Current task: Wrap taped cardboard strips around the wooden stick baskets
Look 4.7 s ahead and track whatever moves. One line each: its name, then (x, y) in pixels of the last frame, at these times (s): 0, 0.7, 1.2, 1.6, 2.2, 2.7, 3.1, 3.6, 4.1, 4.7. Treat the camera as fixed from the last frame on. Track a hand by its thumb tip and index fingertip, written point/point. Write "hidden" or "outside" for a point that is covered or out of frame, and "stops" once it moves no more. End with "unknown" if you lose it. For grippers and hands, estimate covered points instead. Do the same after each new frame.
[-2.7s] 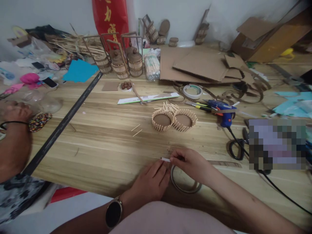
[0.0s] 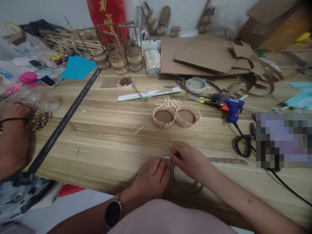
narrow cardboard strip: (205, 159) (205, 159) (205, 160) (204, 160) (204, 159) (197, 159) (196, 161) stops
thin roll of double-sided tape: (187, 176) (208, 173) (222, 176) (221, 177) (220, 178) (208, 177) (210, 178) (242, 181) (247, 184) (247, 185)
left hand: (165, 175)/(168, 164) (168, 168)/(170, 162) (169, 168)/(170, 159) (170, 166)/(171, 159) (177, 170)/(175, 156) (181, 172)/(182, 164) (180, 171)/(182, 163) (179, 171)/(182, 162) (181, 171)/(184, 162) (190, 178)/(186, 161)
right hand: (174, 154)/(174, 161) (190, 156)/(199, 165) (195, 158)/(202, 164) (195, 157)/(201, 163) (195, 156)/(201, 162) (188, 156)/(192, 163) (191, 154)/(201, 167) (211, 163)/(221, 170) (212, 161)/(223, 167) (213, 160)/(221, 166)

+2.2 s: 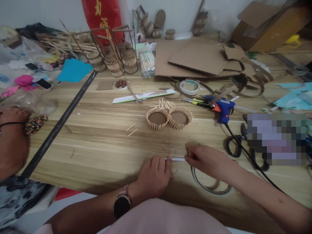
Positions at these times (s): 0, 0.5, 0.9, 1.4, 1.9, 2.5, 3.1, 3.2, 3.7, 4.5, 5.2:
narrow cardboard strip: (196, 160) (189, 160) (188, 162) (188, 162) (188, 162) (188, 162) (170, 160) stops
thin roll of double-sided tape: (211, 177) (200, 178) (202, 178) (231, 180) (237, 183) (237, 184) (210, 178) (212, 178) (238, 175) (242, 179) (241, 177)
left hand: (171, 171)/(169, 157) (174, 172)/(175, 165) (173, 172)/(175, 163) (172, 172)/(175, 163) (174, 172)/(177, 162) (183, 178)/(179, 161) (180, 174)/(181, 164) (179, 174)/(181, 165) (178, 173)/(182, 162) (182, 176)/(182, 162) (180, 169)/(179, 164)
right hand: (188, 156)/(194, 162) (181, 157)/(185, 163) (184, 154)/(193, 167) (202, 163)/(213, 170) (205, 161)/(215, 167) (206, 160)/(213, 166) (187, 155)/(192, 164) (188, 155)/(194, 166) (207, 161)/(218, 167) (211, 159)/(217, 165) (212, 158)/(219, 166)

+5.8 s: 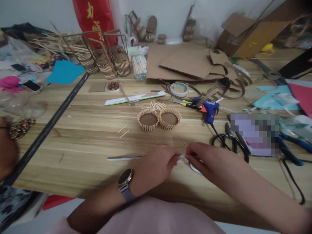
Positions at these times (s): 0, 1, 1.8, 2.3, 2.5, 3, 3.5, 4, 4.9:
narrow cardboard strip: (144, 157) (145, 150) (121, 139) (135, 141) (139, 145) (169, 154) (193, 151) (194, 157) (198, 171)
thin roll of double-sided tape: (200, 166) (201, 162) (200, 158) (201, 154) (201, 142) (197, 141) stops
left hand: (177, 156)/(179, 161) (175, 158)/(175, 162) (148, 130)/(150, 136) (165, 142)/(169, 148) (171, 146)/(176, 142) (173, 153)/(178, 149) (145, 151)/(144, 161) (162, 157)/(155, 162) (162, 149)/(163, 153)
right hand: (189, 154)/(192, 160) (190, 155)/(190, 162) (198, 160)/(198, 148) (195, 152)/(204, 161) (191, 148)/(197, 153) (188, 150)/(187, 157) (239, 148)/(235, 153) (175, 157)/(171, 155) (165, 148)/(166, 157)

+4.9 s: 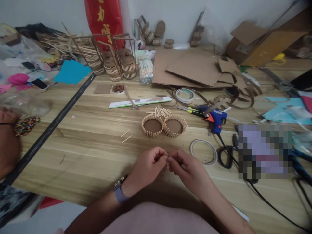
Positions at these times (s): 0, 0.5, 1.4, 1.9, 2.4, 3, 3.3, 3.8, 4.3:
left hand: (166, 157)/(167, 162) (167, 157)/(165, 162) (163, 158)/(164, 161) (164, 161)/(165, 165) (164, 162)/(166, 166) stops

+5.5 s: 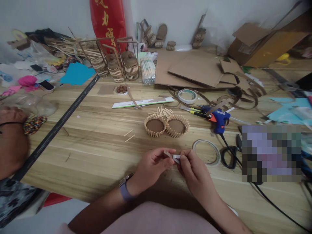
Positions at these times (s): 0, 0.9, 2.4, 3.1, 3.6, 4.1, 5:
narrow cardboard strip: (201, 180) (189, 162) (180, 160) (183, 142) (151, 189) (223, 193) (189, 161)
round wooden stick basket: (156, 125) (156, 125) (156, 125) (155, 125) (156, 162) (178, 145) (167, 137)
left hand: (175, 160)/(176, 153) (157, 141)/(157, 141) (151, 136)/(151, 135) (158, 140)/(157, 132) (152, 156)/(153, 160) unknown
right hand: (180, 153)/(181, 164) (200, 167)/(194, 164) unknown

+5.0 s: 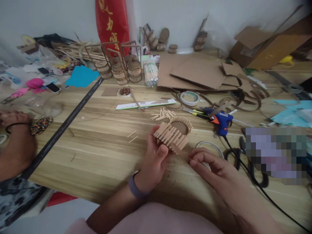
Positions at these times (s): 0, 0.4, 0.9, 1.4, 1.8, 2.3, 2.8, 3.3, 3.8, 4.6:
narrow cardboard strip: (193, 162) (192, 163) (191, 163) (188, 164) (184, 163) (183, 163) (182, 164) (179, 163) (180, 166) (184, 162)
round wooden stick basket: (171, 138) (170, 138) (171, 138) (172, 140) (173, 142) (173, 144) (169, 140) (174, 144) (176, 146) (180, 144)
left hand: (165, 143)/(160, 127) (172, 150)/(159, 127) (174, 150)/(160, 127) (171, 145)/(161, 128) (168, 145)/(160, 129) (167, 144)/(161, 129) (165, 143)/(155, 127) (167, 147)/(161, 128) (169, 153)/(161, 129) (182, 159)/(164, 127)
right hand: (188, 159)/(192, 170) (188, 159)/(192, 170) (187, 159)/(191, 170) (185, 160)/(188, 169) (183, 160)/(184, 168) (182, 159)/(182, 165) (187, 165)/(189, 174) (182, 160)/(182, 165) (180, 159)/(179, 150) (184, 162)/(184, 152)

